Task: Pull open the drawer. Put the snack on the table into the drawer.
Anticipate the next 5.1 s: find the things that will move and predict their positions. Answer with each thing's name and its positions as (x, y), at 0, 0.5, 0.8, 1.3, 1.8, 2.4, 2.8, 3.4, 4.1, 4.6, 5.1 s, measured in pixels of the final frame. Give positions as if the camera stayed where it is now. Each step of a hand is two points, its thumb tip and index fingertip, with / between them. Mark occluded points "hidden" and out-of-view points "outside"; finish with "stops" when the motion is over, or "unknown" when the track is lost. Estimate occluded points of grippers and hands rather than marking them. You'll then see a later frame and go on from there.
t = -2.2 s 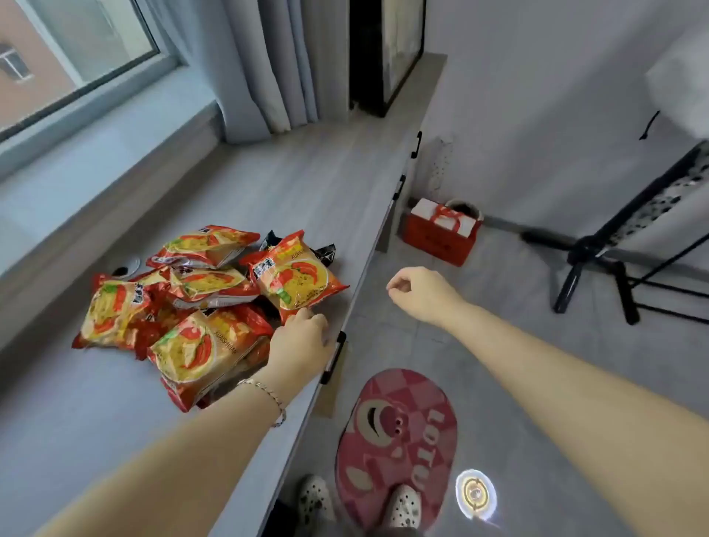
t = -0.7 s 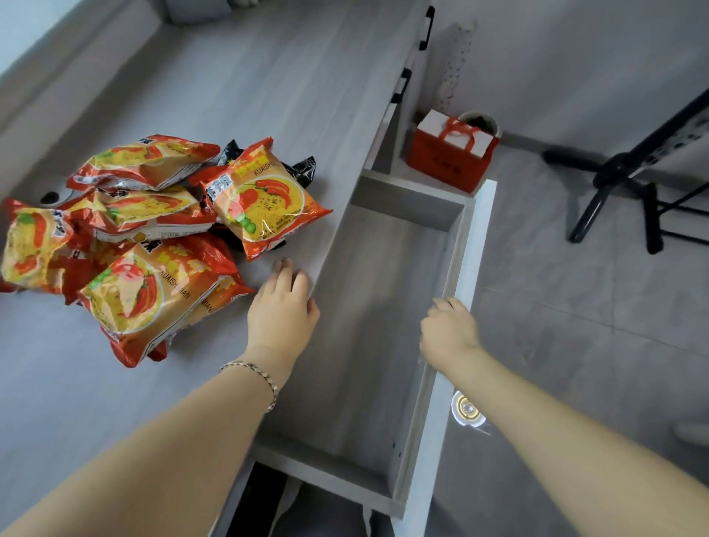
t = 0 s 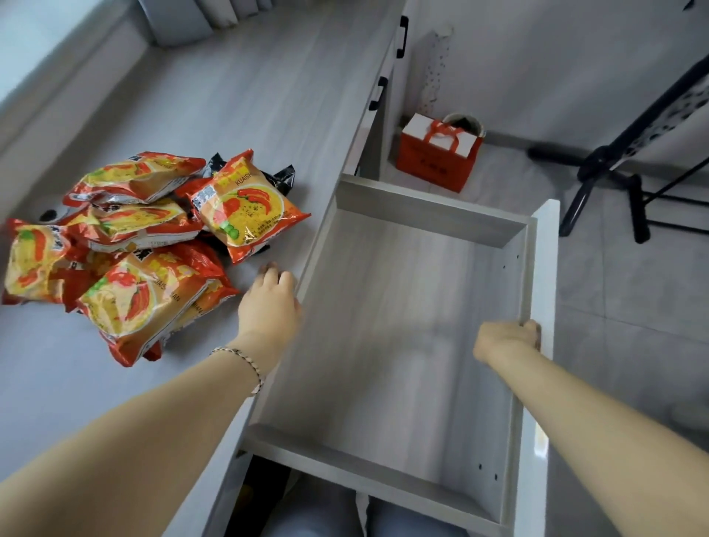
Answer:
grey wooden drawer with white front: (404, 349) (415, 336) stops
orange noodle packet: (244, 207) (228, 201) (242, 203) (423, 286) (432, 313) (432, 336) stops
orange noodle packet: (142, 297) (153, 294) (155, 299) (348, 282) (368, 312) (360, 338) stops
black noodle packet: (273, 183) (273, 183) (273, 183) (273, 183) (273, 183) (246, 205) (256, 205) (441, 276) (443, 266) stops
orange noodle packet: (133, 224) (133, 224) (133, 224) (133, 224) (133, 224) (141, 225) (136, 219) (368, 265) (369, 302) stops
orange noodle packet: (197, 304) (197, 304) (197, 304) (197, 304) (197, 304) (197, 304) (197, 304) (197, 304) (197, 304) (152, 294) (159, 291)
orange noodle packet: (135, 177) (135, 177) (135, 177) (135, 177) (135, 177) (135, 177) (135, 177) (135, 177) (135, 177) (135, 177) (174, 186)
left hand: (291, 296)/(285, 288) (211, 298)/(177, 245) (206, 302)/(175, 239) (380, 286)/(353, 234) (393, 316)/(375, 282) (198, 247)/(178, 201) (168, 242)/(182, 203) (384, 267)/(382, 274) (296, 253)/(298, 229) (195, 305)/(167, 249) (193, 294)/(162, 249)
right hand: (490, 347)/(490, 343) (214, 231)/(247, 166) (225, 247)/(256, 182) (390, 301)/(435, 276) (418, 319)/(439, 302) (247, 250)/(254, 219) (278, 225)/(285, 216) (452, 303)/(459, 298) (362, 262)/(349, 266) (185, 217)/(175, 188) (225, 187)/(226, 194)

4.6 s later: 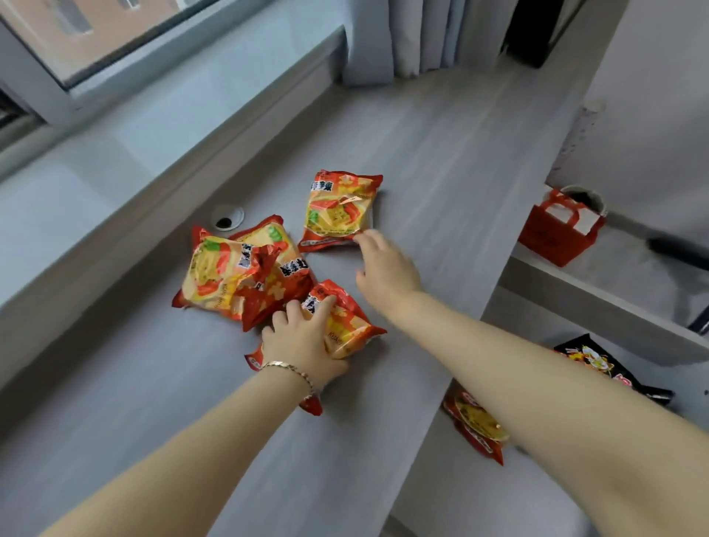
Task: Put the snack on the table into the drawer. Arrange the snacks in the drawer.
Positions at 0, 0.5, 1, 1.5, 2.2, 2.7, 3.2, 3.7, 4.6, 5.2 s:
orange noodle packet: (321, 338) (336, 341) (526, 371) (523, 369) (501, 375) stops
orange noodle packet: (340, 207) (377, 238) (650, 386) (657, 401) (662, 437) stops
orange noodle packet: (222, 275) (222, 275) hidden hidden (223, 270) (297, 263) (434, 291) (589, 410) (454, 502) (419, 493)
orange noodle packet: (277, 266) (277, 266) (277, 266) (277, 266) (277, 266) (344, 265) (519, 310) (633, 368) (622, 370) (622, 370)
left hand: (351, 357)/(332, 289) (361, 350)/(334, 290) (567, 400)/(526, 322) (569, 386)/(531, 338) (272, 282)/(220, 234) (329, 279)/(294, 236) (451, 337)/(440, 264) (586, 481)/(631, 401) (437, 457)/(425, 451) (445, 498)/(433, 448)
right hand: (361, 263)/(356, 230) (414, 245)/(416, 254) (685, 393)/(673, 378) (625, 423)/(616, 411) (295, 291)/(315, 263) (366, 280)/(366, 288) (587, 323)/(576, 333) (672, 371)/(666, 361) (487, 499)/(479, 482) (487, 445)/(485, 439)

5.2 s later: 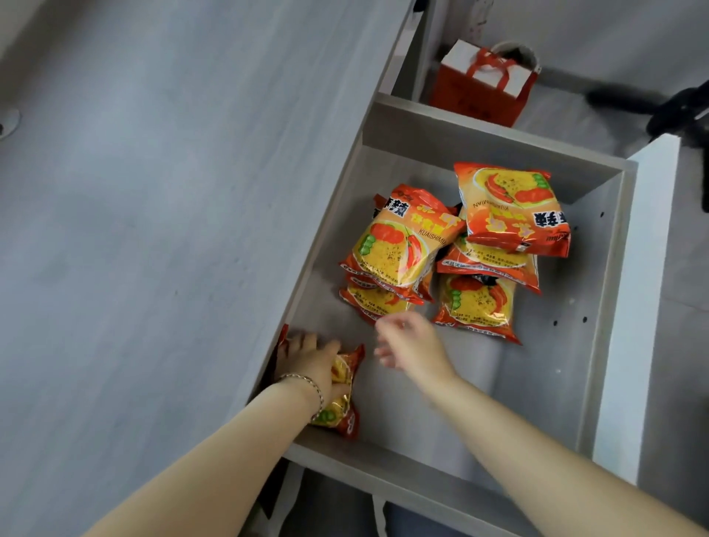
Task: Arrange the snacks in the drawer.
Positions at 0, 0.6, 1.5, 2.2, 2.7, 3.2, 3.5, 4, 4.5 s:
orange noodle packet: (393, 282) (393, 282) (393, 282) (397, 247) (436, 363) (414, 418) (422, 414) (417, 415) (429, 416)
orange noodle packet: (399, 241) (395, 253) (334, 389) (327, 390) (321, 390) (339, 376) stops
orange noodle packet: (512, 210) (512, 210) (512, 210) (512, 210) (512, 210) (512, 210) (512, 210) (510, 198) (474, 240)
left hand: (348, 383)/(338, 340) (330, 330)/(324, 292) (331, 378)/(344, 327) (367, 376)/(342, 345) (360, 358)/(341, 344) (388, 385)/(394, 354) (400, 409)/(401, 358) (383, 398)/(391, 360) (418, 239)/(412, 260)
right hand: (377, 322)/(379, 317) (411, 262)/(420, 279) (378, 348)/(365, 336) (403, 251)/(425, 266) (455, 368)/(441, 338) (411, 403)/(410, 386) (443, 348)/(433, 332) (496, 208)/(560, 195) (490, 245)/(498, 242)

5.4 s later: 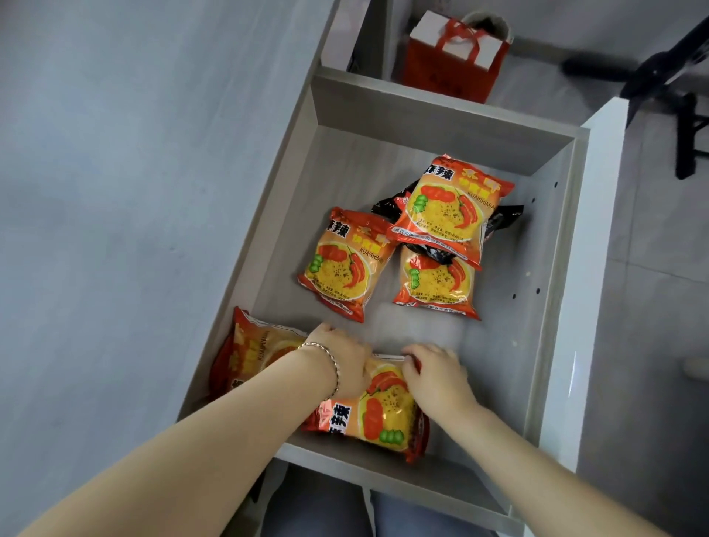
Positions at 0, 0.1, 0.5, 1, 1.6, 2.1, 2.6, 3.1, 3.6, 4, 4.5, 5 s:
orange noodle packet: (438, 280) (438, 280) (438, 280) (438, 280) (438, 280) (438, 280) (438, 280) (438, 280) (438, 280) (424, 269) (388, 295) (378, 314)
orange noodle packet: (347, 261) (347, 261) (347, 261) (351, 263) (288, 294) (301, 288) (301, 293) (315, 305) hidden hidden hidden hidden
orange noodle packet: (451, 209) (451, 209) (451, 209) (451, 209) (451, 209) (429, 195) (441, 197) (269, 282) (283, 282) (297, 282) (301, 279) (285, 274)
left hand: (370, 373)/(364, 350) (374, 401)/(366, 353) (372, 314)/(358, 287) (318, 277)/(321, 291) (296, 329)/(285, 316) (310, 322)/(316, 259) (312, 309)/(307, 258) (274, 311)/(247, 264) (327, 302)/(297, 245) (334, 317)/(323, 256) (334, 317)/(323, 256) (360, 311)/(351, 252)
right hand: (406, 353)/(399, 347) (401, 354)/(396, 356) (396, 336)/(403, 337) (366, 292)/(377, 302) (320, 295)/(330, 274) (402, 192)/(443, 161) (399, 201)/(484, 185) (285, 330)/(279, 242) (312, 270)/(320, 259) (398, 277)/(435, 264) (388, 337)/(409, 258) (354, 343)/(364, 276)

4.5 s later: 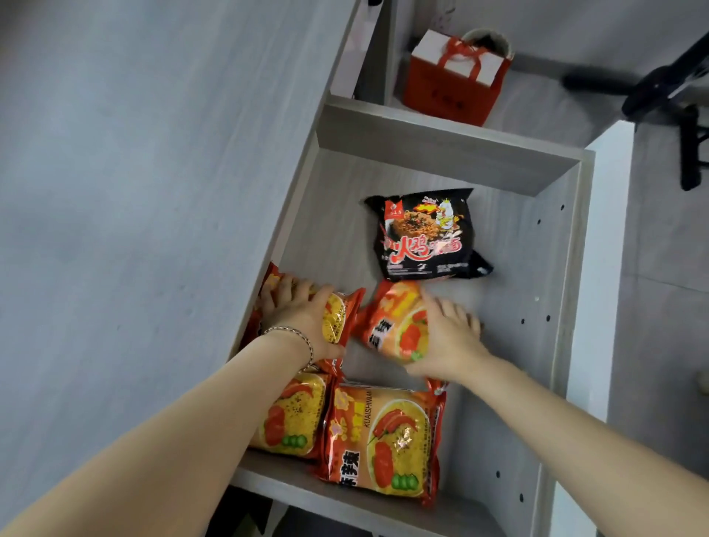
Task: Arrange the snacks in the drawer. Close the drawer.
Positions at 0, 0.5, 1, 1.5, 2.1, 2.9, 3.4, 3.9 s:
grey wooden drawer with white front: (421, 310) (421, 310) (421, 310) (421, 310) (421, 310) (400, 332) (311, 310) (264, 279)
orange noodle packet: (401, 324) (392, 347) (389, 345) (389, 345) (389, 345) (389, 345) hidden hidden
black noodle packet: (427, 235) (427, 235) (417, 230) (324, 235) (323, 233) (323, 233) hidden hidden
orange noodle packet: (316, 317) (300, 314) (290, 317) (290, 317) (290, 317) (290, 317) hidden hidden
left hand: (346, 348)/(333, 284) (373, 342)/(362, 279) (362, 315)/(367, 282) (332, 299)/(283, 258) (346, 297)/(350, 261) (279, 264)/(269, 211) (252, 259)/(266, 218) (242, 268)/(263, 243)
right hand: (402, 369)/(421, 285) (368, 378)/(376, 304) (427, 261)/(424, 272) (365, 223)/(361, 224) (399, 258)/(389, 249) (570, 336)/(557, 327) (376, 283)/(360, 248) (295, 255)/(268, 239)

